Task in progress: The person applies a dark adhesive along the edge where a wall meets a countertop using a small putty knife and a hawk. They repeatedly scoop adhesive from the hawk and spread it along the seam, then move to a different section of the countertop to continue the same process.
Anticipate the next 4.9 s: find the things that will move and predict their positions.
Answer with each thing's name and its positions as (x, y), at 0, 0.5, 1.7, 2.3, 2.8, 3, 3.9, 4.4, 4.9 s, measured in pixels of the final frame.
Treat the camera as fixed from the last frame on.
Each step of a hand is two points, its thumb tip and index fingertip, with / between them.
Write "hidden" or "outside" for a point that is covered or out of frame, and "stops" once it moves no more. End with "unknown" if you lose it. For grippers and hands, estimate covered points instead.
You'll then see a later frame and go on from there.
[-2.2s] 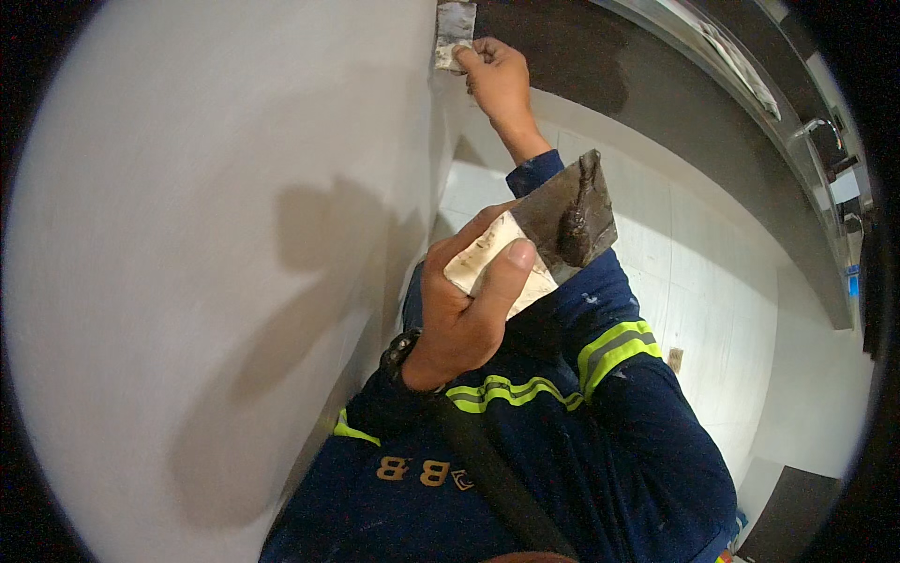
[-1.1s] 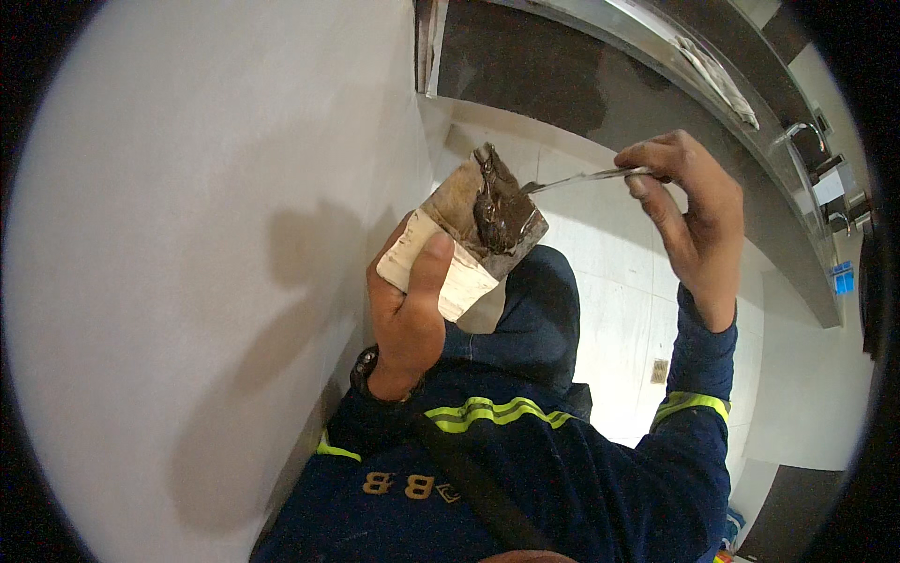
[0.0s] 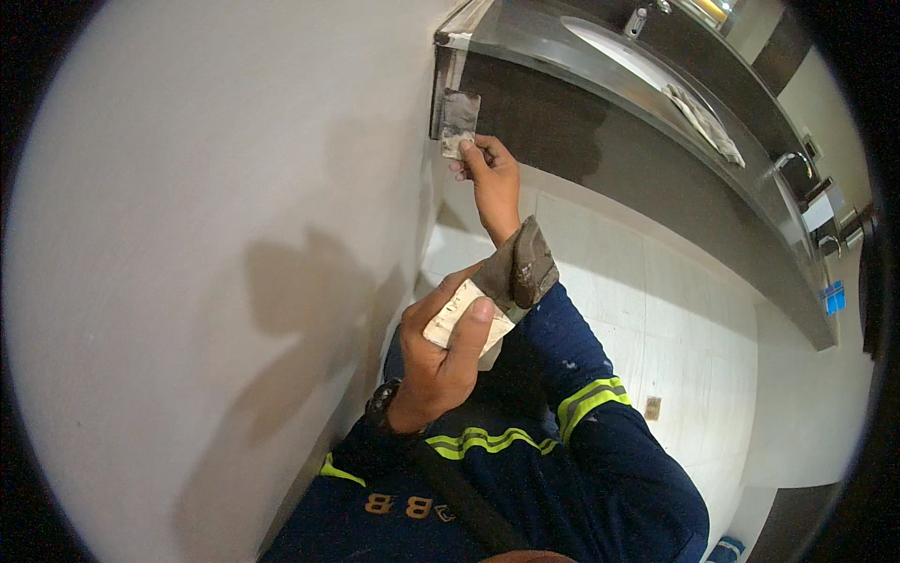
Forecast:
wide scraper with cream handle: (495, 291) (493, 289) (479, 297) (478, 300) (483, 303) (483, 299) (466, 290) (478, 296) (482, 297)
small putty knife: (458, 124) (450, 111) (438, 108) (431, 137) (431, 154) (435, 166) (581, 278) (575, 243) (439, 157)
left hand: (482, 301)/(490, 277) (488, 300)/(493, 268) (468, 313)/(476, 271) (462, 318)/(467, 277) (468, 320)/(475, 281) (463, 313)/(471, 282) (437, 289)/(454, 275) (454, 300)/(470, 292) (468, 301)/(483, 284)
right hand: (468, 146)/(465, 146) (457, 126)/(455, 128) (445, 123)/(448, 128) (434, 152)/(437, 161) (433, 167)/(438, 175) (441, 184)/(446, 184) (611, 273)/(612, 256) (607, 244)/(614, 228) (446, 173)/(446, 171)

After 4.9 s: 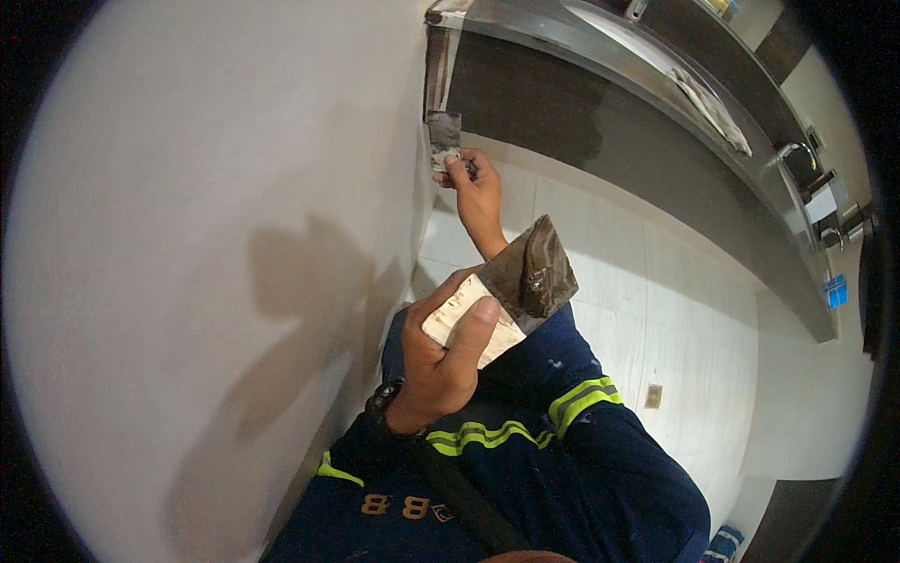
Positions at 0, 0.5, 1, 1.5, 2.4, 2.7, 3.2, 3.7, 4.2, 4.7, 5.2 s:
small putty knife: (444, 142) (439, 138) (435, 143) (434, 141) (438, 82) (437, 96) (437, 145) (537, 180) (600, 275) (594, 226) (453, 143)
left hand: (487, 300)/(501, 280) (484, 303)/(496, 287) (475, 301)/(488, 274) (469, 302)/(479, 282) (471, 305)/(481, 282) (475, 308)/(486, 283) (484, 307)/(494, 278) (470, 299)/(482, 285) (476, 294)/(488, 278) (500, 307)/(504, 264) (503, 317)/(507, 275)
right hand: (452, 159)/(452, 156) (444, 150)/(443, 152) (438, 155)/(442, 161) (438, 158)/(441, 159) (440, 98)/(443, 103) (439, 112)/(446, 117) (437, 158)/(444, 168) (549, 200)/(544, 192) (630, 274)/(632, 256) (610, 226)/(618, 207) (461, 158)/(459, 157)

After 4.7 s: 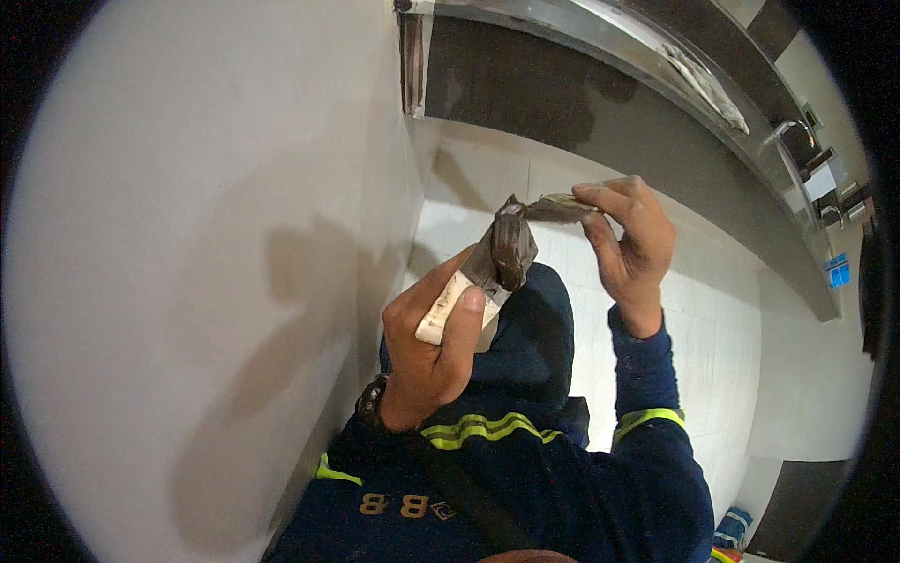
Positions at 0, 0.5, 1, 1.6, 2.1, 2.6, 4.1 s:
wide scraper with cream handle: (477, 276) (486, 282) (483, 283) (483, 263) (483, 274) (484, 279) (507, 275)
small putty knife: (562, 208) (435, 142) (424, 140) (420, 140) (419, 134) (426, 121) (429, 126)
left hand: (471, 285)/(475, 247) (477, 296)/(481, 258) (473, 296)/(475, 257) (465, 279)/(462, 247) (468, 288)/(465, 255) (468, 292)/(467, 262) (498, 297)/(495, 251)
right hand: (579, 208)/(585, 189) (443, 155)/(441, 155) (428, 149)/(429, 151) (423, 151)/(425, 156) (425, 149)/(427, 153) (430, 138)/(430, 142) (430, 136)/(434, 145)

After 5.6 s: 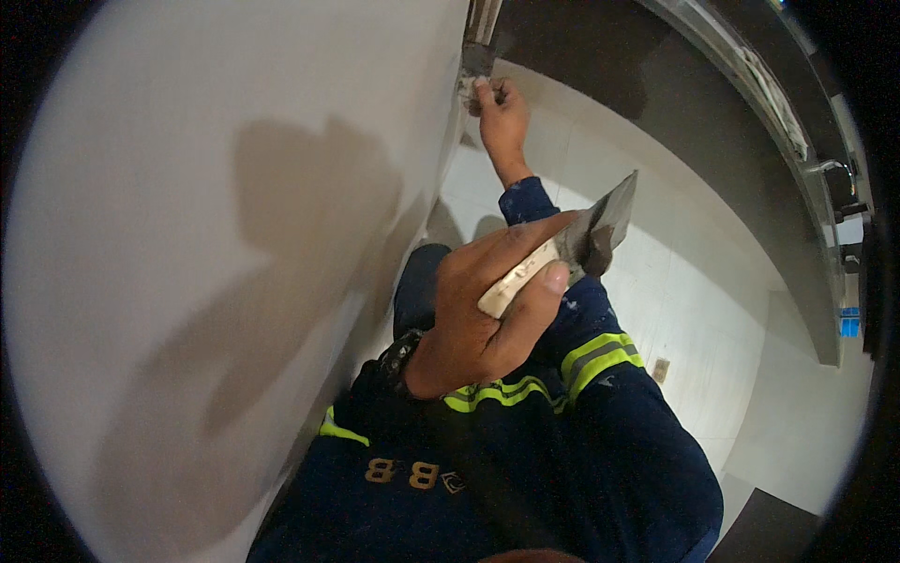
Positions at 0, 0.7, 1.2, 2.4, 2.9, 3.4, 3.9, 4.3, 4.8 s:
wide scraper with cream handle: (562, 253) (565, 234) (471, 182) (504, 180) (527, 189) (522, 184) (505, 183) (515, 180) (524, 182)
small putty knife: (474, 76) (482, 70) (599, 75) (597, 128) (482, 67) (471, 61) (480, 64) (590, 152) (478, 80)
left hand: (560, 267)/(562, 216) (565, 249)/(568, 195) (449, 171)/(470, 166) (496, 180)/(509, 171) (519, 199)/(530, 179) (514, 191)/(523, 170) (491, 183)/(504, 169) (488, 185)/(490, 157) (488, 163)/(511, 150)
right hand: (480, 82)/(482, 92) (484, 84)/(484, 93) (611, 99)/(609, 89) (611, 140)/(620, 121) (487, 78)/(484, 80) (476, 72)/(474, 78) (492, 79)/(492, 81) (607, 145)/(584, 143) (491, 93)/(482, 95)

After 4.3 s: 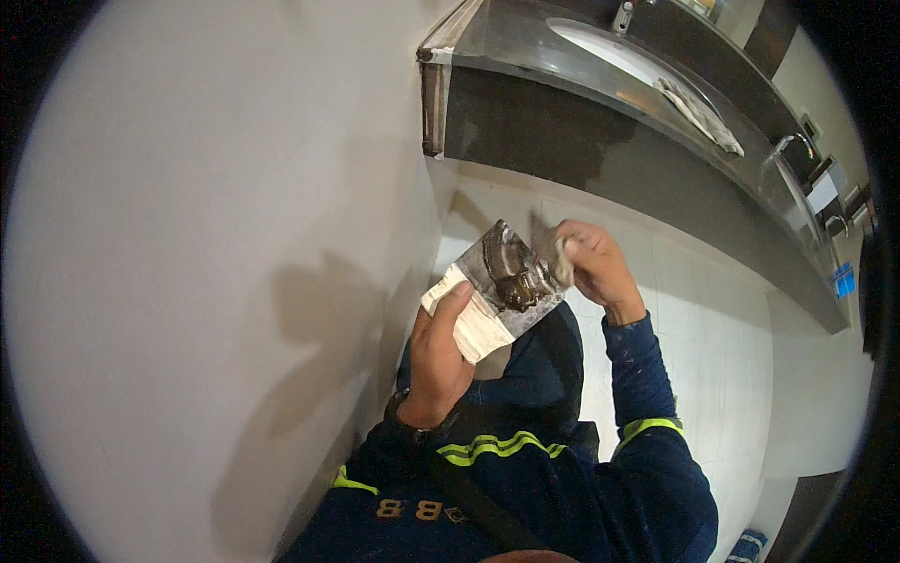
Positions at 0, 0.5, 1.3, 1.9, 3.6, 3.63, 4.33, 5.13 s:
small putty knife: (551, 249) (451, 198) (483, 160) (451, 156) (436, 137) (436, 137) (434, 110) (434, 78)
left hand: (471, 302)/(469, 276) (467, 286)/(484, 270) (471, 283)/(485, 267) (479, 285)/(496, 275) stops
right hand: (564, 239)/(546, 241) (463, 209)/(457, 210) (500, 175)/(499, 157) (456, 162)/(461, 151) (444, 139)/(451, 132) (445, 139)/(451, 132) (445, 112)/(453, 108) (446, 88)/(451, 81)

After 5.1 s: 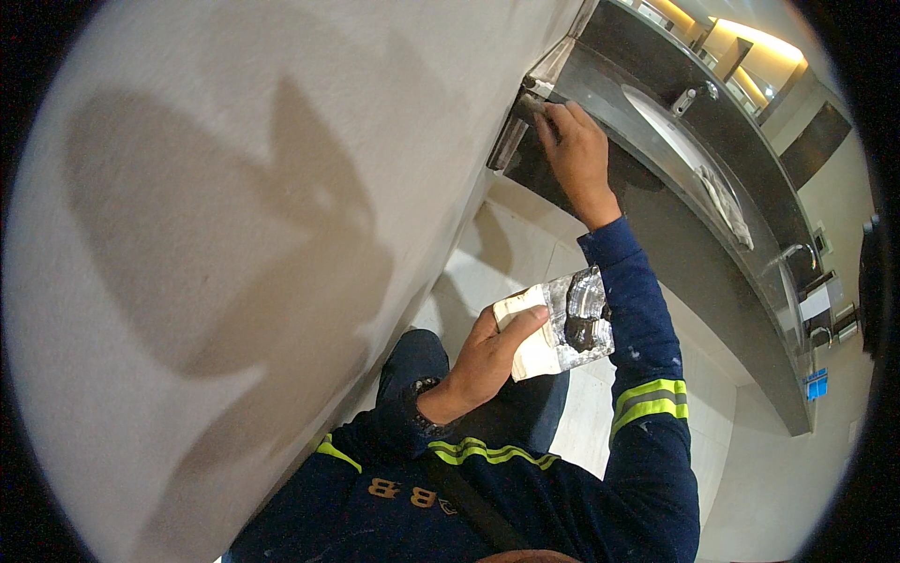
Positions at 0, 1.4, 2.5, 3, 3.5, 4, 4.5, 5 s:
wide scraper with cream handle: (553, 325) (529, 306) (530, 302) (507, 278) (542, 311) (540, 309) (539, 295) (561, 309)
small putty knife: (534, 106) (572, 279) hidden (593, 318) (602, 322) (611, 310) (562, 331) (623, 301)
left hand: (541, 311)/(546, 303) (511, 326)/(504, 288) (508, 299)/(510, 279) (471, 282)/(478, 263) (525, 312)/(533, 304) (527, 309)/(534, 299) (534, 306)/(534, 292) (543, 318)/(544, 306)
right hand: (542, 119)/(549, 114) (593, 278)/(574, 263) (560, 302)/(561, 273) (617, 331)/(604, 331) (616, 330)/(602, 335) (636, 315)/(633, 313) (576, 334)/(557, 340) (644, 306)/(621, 306)

